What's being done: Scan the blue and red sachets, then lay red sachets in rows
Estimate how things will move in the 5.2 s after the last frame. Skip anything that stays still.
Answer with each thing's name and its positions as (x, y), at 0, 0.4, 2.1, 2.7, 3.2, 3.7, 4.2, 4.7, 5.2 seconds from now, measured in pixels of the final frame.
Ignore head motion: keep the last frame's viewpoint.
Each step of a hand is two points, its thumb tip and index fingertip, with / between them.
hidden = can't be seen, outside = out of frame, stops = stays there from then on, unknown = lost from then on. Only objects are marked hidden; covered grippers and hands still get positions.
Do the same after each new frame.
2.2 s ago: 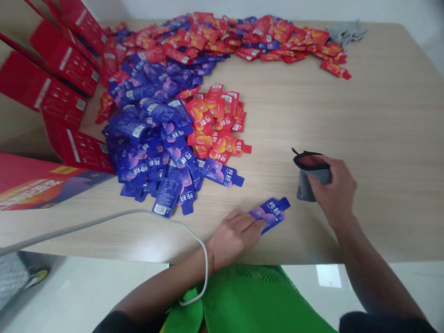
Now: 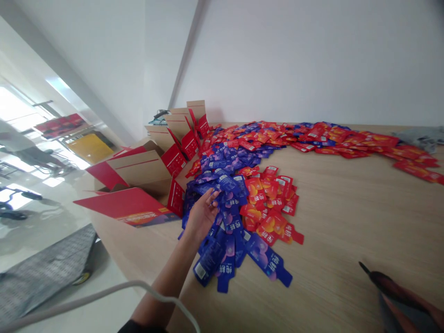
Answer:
gray cloth with dark trim: hidden hidden (366, 266) (381, 273) (384, 271) (396, 284) outside (351, 321) (321, 297)
blue sachet: hidden hidden hidden (353, 220) outside outside outside outside outside
left hand: (212, 193)/(214, 190) (300, 293)/(297, 307) (266, 157)/(264, 154) (348, 196)/(333, 201) (312, 327)/(308, 296) outside outside outside outside

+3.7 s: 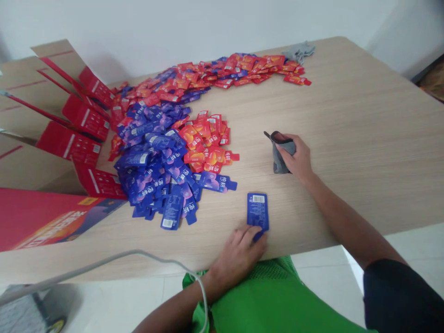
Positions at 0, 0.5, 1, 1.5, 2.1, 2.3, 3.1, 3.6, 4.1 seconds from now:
gray cloth with dark trim: (282, 153) (256, 218) (263, 183) (252, 185) (255, 207) (252, 179) (251, 179) (256, 220) (274, 175)
blue sachet: (257, 213) (258, 213) (258, 213) (256, 212) (255, 222) (254, 210) (254, 210) (255, 203) (254, 210)
left hand: (262, 249)/(265, 234) (255, 254)/(263, 243) (258, 254)/(264, 243) (261, 255)/(263, 241) (261, 254)/(262, 241) (261, 253)/(262, 240) (260, 251)/(261, 239) (259, 250)/(260, 242) (257, 238)/(258, 228)
right hand: (278, 147)/(281, 137) (255, 221)/(245, 215) (263, 190)/(252, 176) (256, 188)/(246, 179) (255, 208)/(245, 200) (255, 184)/(246, 173) (255, 184)/(246, 173) (256, 219)/(246, 212) (271, 172)/(267, 158)

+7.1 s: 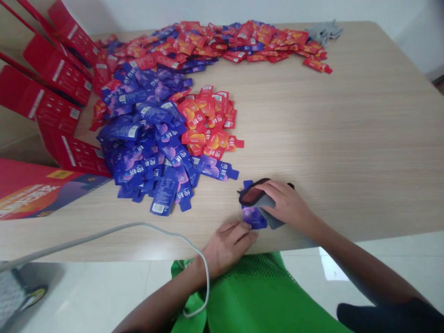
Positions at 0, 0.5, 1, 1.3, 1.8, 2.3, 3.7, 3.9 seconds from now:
gray cloth with dark trim: (264, 200) (267, 199) (253, 201) (254, 163) (254, 197) (258, 215) (289, 163) (297, 171)
blue sachet: (253, 211) (253, 208) (256, 216) (253, 206) (256, 214) (254, 192) (254, 207) (253, 205)
left hand: (250, 241)/(257, 236) (251, 238)/(255, 225) (251, 237)/(254, 228) (251, 237)/(254, 225) (250, 237)/(254, 225) (248, 236)/(252, 229) (261, 234)/(258, 215) (274, 236)/(262, 202)
right hand: (264, 201)/(255, 189) (265, 195)/(258, 181) (254, 206)/(244, 196) (258, 172)/(247, 158) (255, 200)/(245, 191) (262, 216)/(251, 203) (284, 158)/(286, 146) (293, 162)/(297, 152)

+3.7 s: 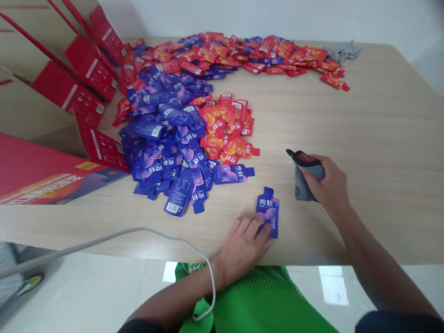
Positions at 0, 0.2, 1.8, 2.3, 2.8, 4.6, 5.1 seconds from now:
gray cloth with dark trim: (306, 175) (313, 184) hidden hidden hidden hidden hidden
blue sachet: (267, 216) (267, 214) (159, 159) (170, 153) (173, 148) hidden hidden
left hand: (275, 244)/(272, 225) (287, 247)/(276, 212) (161, 164)/(167, 164) (187, 167)/(186, 156) (189, 166)/(185, 156) (212, 71)/(208, 63) (203, 76)/(197, 68)
right hand: (301, 170)/(303, 158) (310, 174)/(314, 165) unknown

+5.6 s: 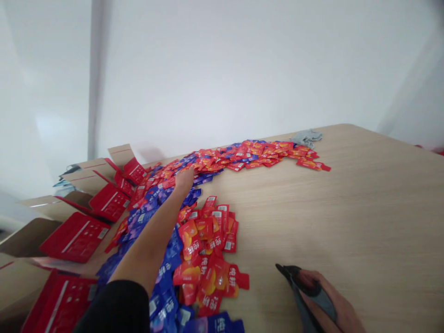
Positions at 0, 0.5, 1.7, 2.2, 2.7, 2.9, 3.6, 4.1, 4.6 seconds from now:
gray cloth with dark trim: (307, 296) (331, 307) outside outside outside outside outside outside outside
left hand: (198, 173)/(194, 173) (293, 322)/(277, 309) outside outside outside outside outside outside outside
right hand: (305, 296)/(296, 277) (322, 285)/(317, 269) outside outside/(259, 327) outside outside outside outside (311, 332)/(297, 296)

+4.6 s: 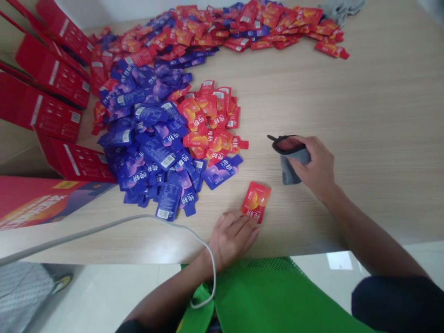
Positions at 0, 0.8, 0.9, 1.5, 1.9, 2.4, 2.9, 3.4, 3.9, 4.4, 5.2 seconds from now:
gray cloth with dark trim: (291, 158) (295, 166) (295, 167) (296, 166) (280, 195) (261, 186) (260, 216) (263, 212) (272, 171) (261, 197) (263, 177)
red sachet: (255, 203) (255, 205) (259, 204) (263, 210) (262, 212) (261, 212) (262, 197) (262, 203) (261, 209) (261, 214) (259, 208)
left hand: (258, 231)/(259, 221) (267, 205)/(266, 179) (272, 206)/(271, 187) (252, 233)/(263, 228) (260, 250)/(266, 238) (255, 245)/(264, 238) stops
right hand: (288, 157)/(286, 140) (290, 159)/(293, 147) (290, 159)/(293, 146) (291, 160)/(293, 147) (281, 200)/(271, 184) (264, 188)/(254, 177) (262, 218)/(251, 209) (271, 215)/(257, 203) (275, 176)/(266, 160) (262, 199)/(253, 188) (264, 178)/(258, 166)

